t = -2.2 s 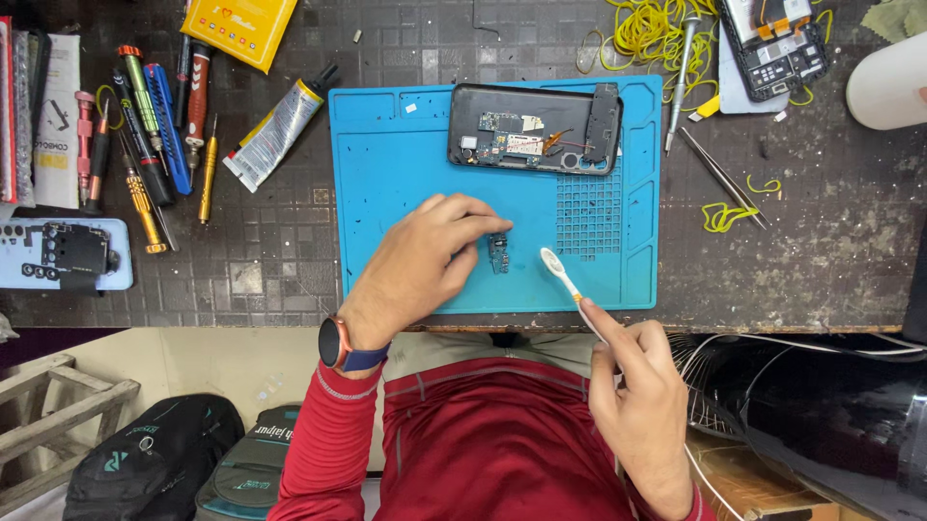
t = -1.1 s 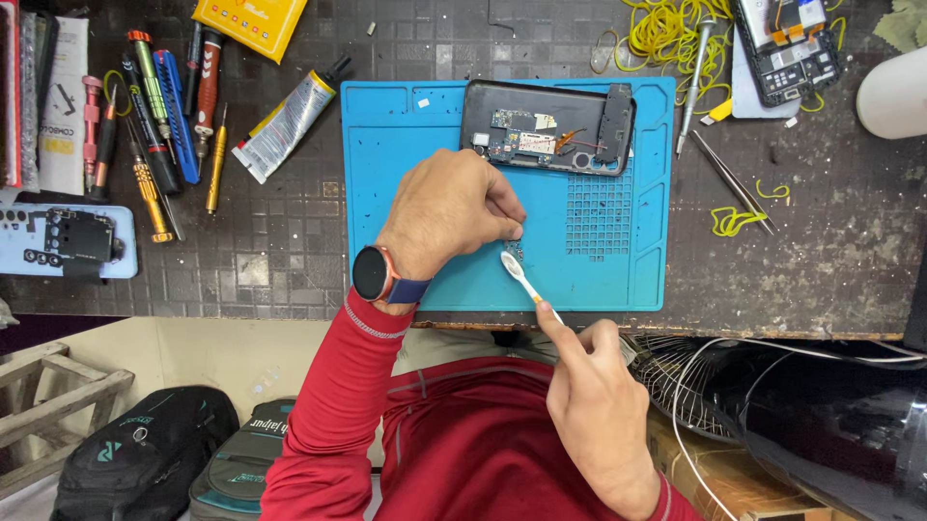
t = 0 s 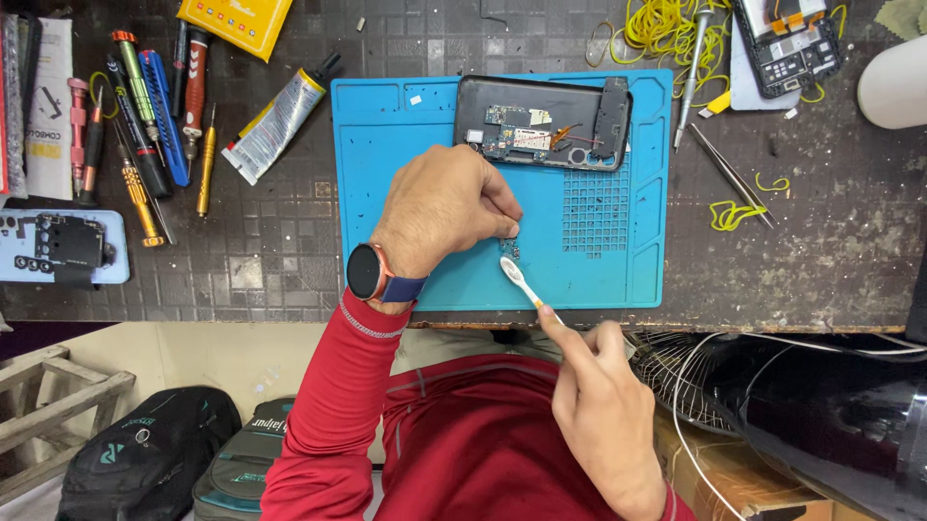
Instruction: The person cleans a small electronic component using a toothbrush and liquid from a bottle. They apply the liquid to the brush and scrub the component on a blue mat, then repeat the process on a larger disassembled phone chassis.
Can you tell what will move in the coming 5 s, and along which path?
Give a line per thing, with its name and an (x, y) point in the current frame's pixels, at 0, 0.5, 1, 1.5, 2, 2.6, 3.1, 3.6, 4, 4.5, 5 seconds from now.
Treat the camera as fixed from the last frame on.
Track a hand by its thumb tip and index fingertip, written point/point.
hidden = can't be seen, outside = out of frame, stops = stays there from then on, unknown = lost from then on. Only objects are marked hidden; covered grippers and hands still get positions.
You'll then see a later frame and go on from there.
white toothbrush with orange band: (539, 305) (591, 319) (568, 309) (544, 317) (540, 319) (542, 312) (552, 318) (574, 332) (626, 314) (594, 310) (555, 313)
small dark circuit board: (510, 249) (510, 252) (519, 268) (516, 259) (518, 261) (519, 259) (520, 267) (508, 266) stops
left hand: (509, 232)/(512, 213) (504, 257)/(513, 231) (498, 253)/(512, 252) (512, 249)/(507, 236) (512, 247)/(510, 237) (511, 247)/(510, 238) (513, 251)/(511, 240) (512, 248)/(510, 238) (518, 297)/(491, 256) (491, 257)/(514, 248) (510, 240)/(505, 209)
right hand: (568, 354)/(548, 309) (601, 367)/(600, 324) (584, 357)/(579, 315) (564, 373)/(552, 323) (566, 374)/(548, 318) (570, 369)/(552, 314) (579, 375)/(561, 320) (596, 382)/(587, 335) (637, 365)/(638, 318) (615, 357)/(608, 312) (589, 364)/(567, 316)

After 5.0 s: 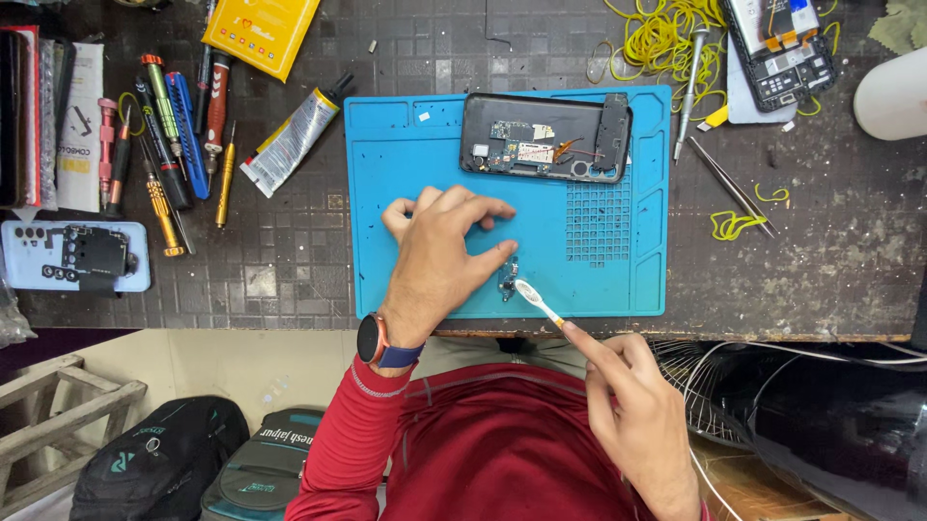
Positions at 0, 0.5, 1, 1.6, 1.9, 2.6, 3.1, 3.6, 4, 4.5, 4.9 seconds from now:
white toothbrush with orange band: (559, 321) (547, 322) (547, 310) (568, 315) (545, 304) (546, 311) (542, 317) (541, 318) (541, 323) (583, 309) (577, 298)
small dark circuit board: (508, 279) (505, 285) (505, 277) (504, 282) (502, 278) (501, 274) (498, 275) (499, 274) (494, 275) (492, 267) (495, 263)
left hand: (514, 250)/(508, 220) (515, 272)/(506, 227) (516, 268)/(501, 225) (517, 268)/(501, 231) (515, 267)/(497, 229) (515, 262)/(493, 234) (512, 259)/(487, 236) (513, 259)/(484, 238) (510, 259)/(485, 241) (495, 248)/(497, 235) (496, 283)/(483, 251)
right hand: (593, 371)/(570, 324) (587, 358)/(557, 321) (591, 342)/(559, 310) (616, 354)/(578, 315) (589, 337)/(553, 304) (592, 346)/(554, 309) (587, 363)/(545, 318) (588, 367)/(546, 320) (588, 374)/(550, 323) (612, 352)/(594, 310) (603, 344)/(586, 301)

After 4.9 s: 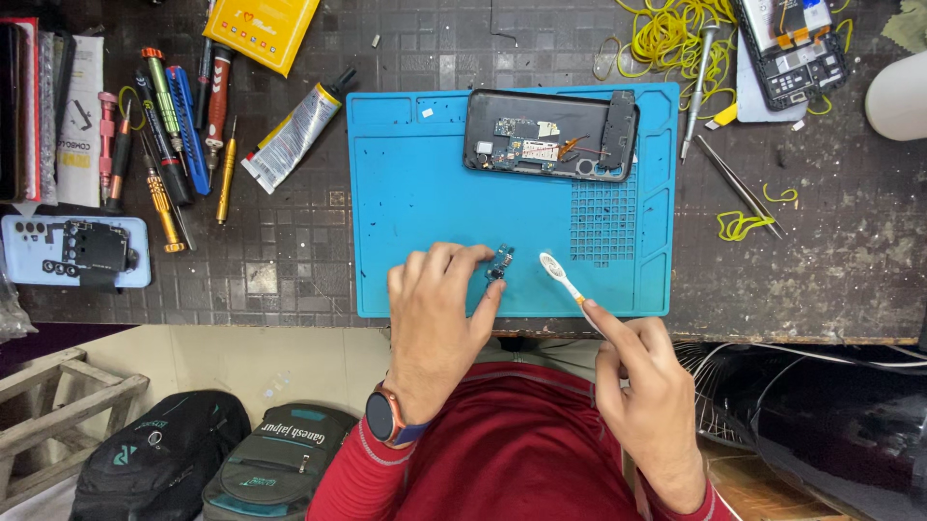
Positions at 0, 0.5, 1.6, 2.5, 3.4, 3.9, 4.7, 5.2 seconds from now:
white toothbrush with orange band: (581, 300) (564, 305) (560, 291) (568, 296) (571, 300) (564, 296) (607, 311) (614, 307)
left hand: (500, 283)/(487, 251) (499, 278)/(505, 234) (494, 272)/(514, 227) (497, 271)/(516, 238) (498, 274)/(518, 242) (499, 275)/(518, 245) (499, 277)/(517, 259) (515, 280)/(510, 265)
right hand: (606, 346)/(590, 303) (594, 348)/(570, 305) (601, 333)/(570, 293) (602, 333)/(578, 296) (605, 339)/(577, 301) (604, 336)/(569, 295) (632, 350)/(618, 308) (633, 349)/(626, 306)

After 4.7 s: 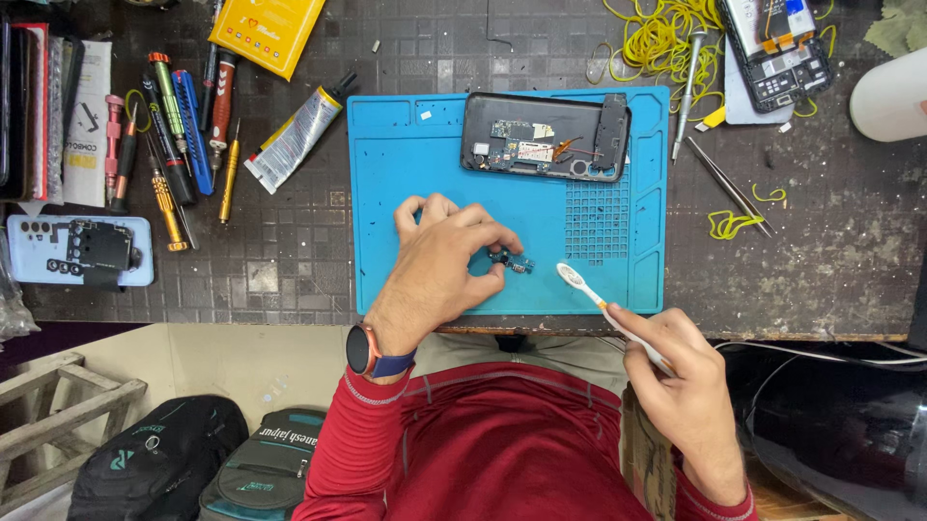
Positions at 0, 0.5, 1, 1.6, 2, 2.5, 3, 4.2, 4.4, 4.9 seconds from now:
white toothbrush with orange band: (604, 307) (611, 303) (595, 288) (584, 293) (580, 291) (599, 305) (576, 287) (579, 276) stops
small dark circuit board: (511, 262) (509, 268) (552, 267) (553, 273) (544, 268) (541, 257) (545, 265) (545, 250) stops
left hand: (498, 273)/(515, 255) (514, 276)/(508, 261) (543, 257)/(556, 246) (546, 260)/(557, 252) (539, 257)/(550, 248) (531, 251)/(540, 238) (536, 255)/(544, 239) (537, 250)/(534, 243) stops
right hand: (630, 345)/(615, 303) (631, 344)/(623, 302) (606, 321)/(610, 289) (595, 323)/(592, 295) (596, 329)/(591, 297) (607, 337)/(605, 303) (591, 320)/(588, 286) (596, 319)/(594, 279) stops

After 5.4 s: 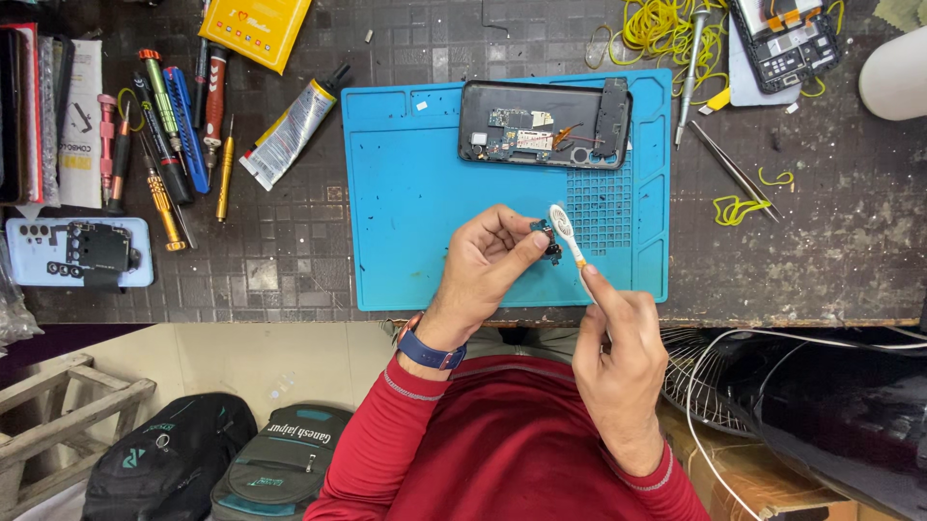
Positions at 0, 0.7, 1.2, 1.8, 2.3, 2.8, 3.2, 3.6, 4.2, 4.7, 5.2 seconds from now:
white toothbrush with orange band: (581, 263) (581, 263) (578, 265) (575, 267) (573, 268) (585, 273) (576, 276) (577, 279) (577, 281) (576, 287) (577, 278)
left hand: (540, 239)/(534, 236) (540, 240)/(540, 233) (540, 237)/(538, 231) (541, 236)/(539, 230) (541, 237)/(539, 231) (536, 232)/(545, 221) (537, 235)/(545, 225) (541, 238)/(548, 232) (544, 241)/(553, 234) (541, 240)/(550, 232) (536, 238)/(545, 230)

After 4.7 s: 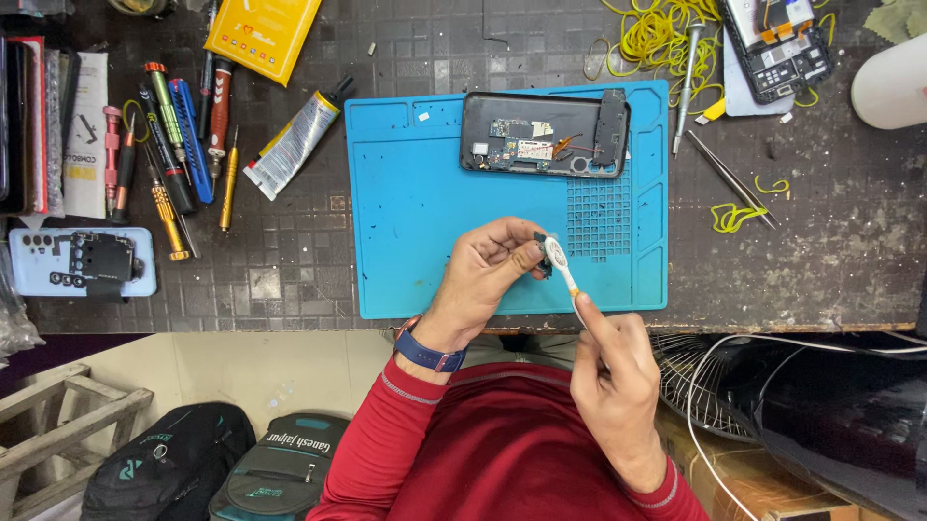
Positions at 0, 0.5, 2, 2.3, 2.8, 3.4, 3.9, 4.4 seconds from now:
small dark circuit board: (543, 258) (542, 250) (544, 240) (544, 240) (543, 240) (543, 239) (543, 240) (534, 240)
left hand: (540, 246)/(549, 238) (535, 244)/(544, 236) (536, 238)/(537, 232) (536, 238)/(537, 232) (536, 239)/(533, 233) stops

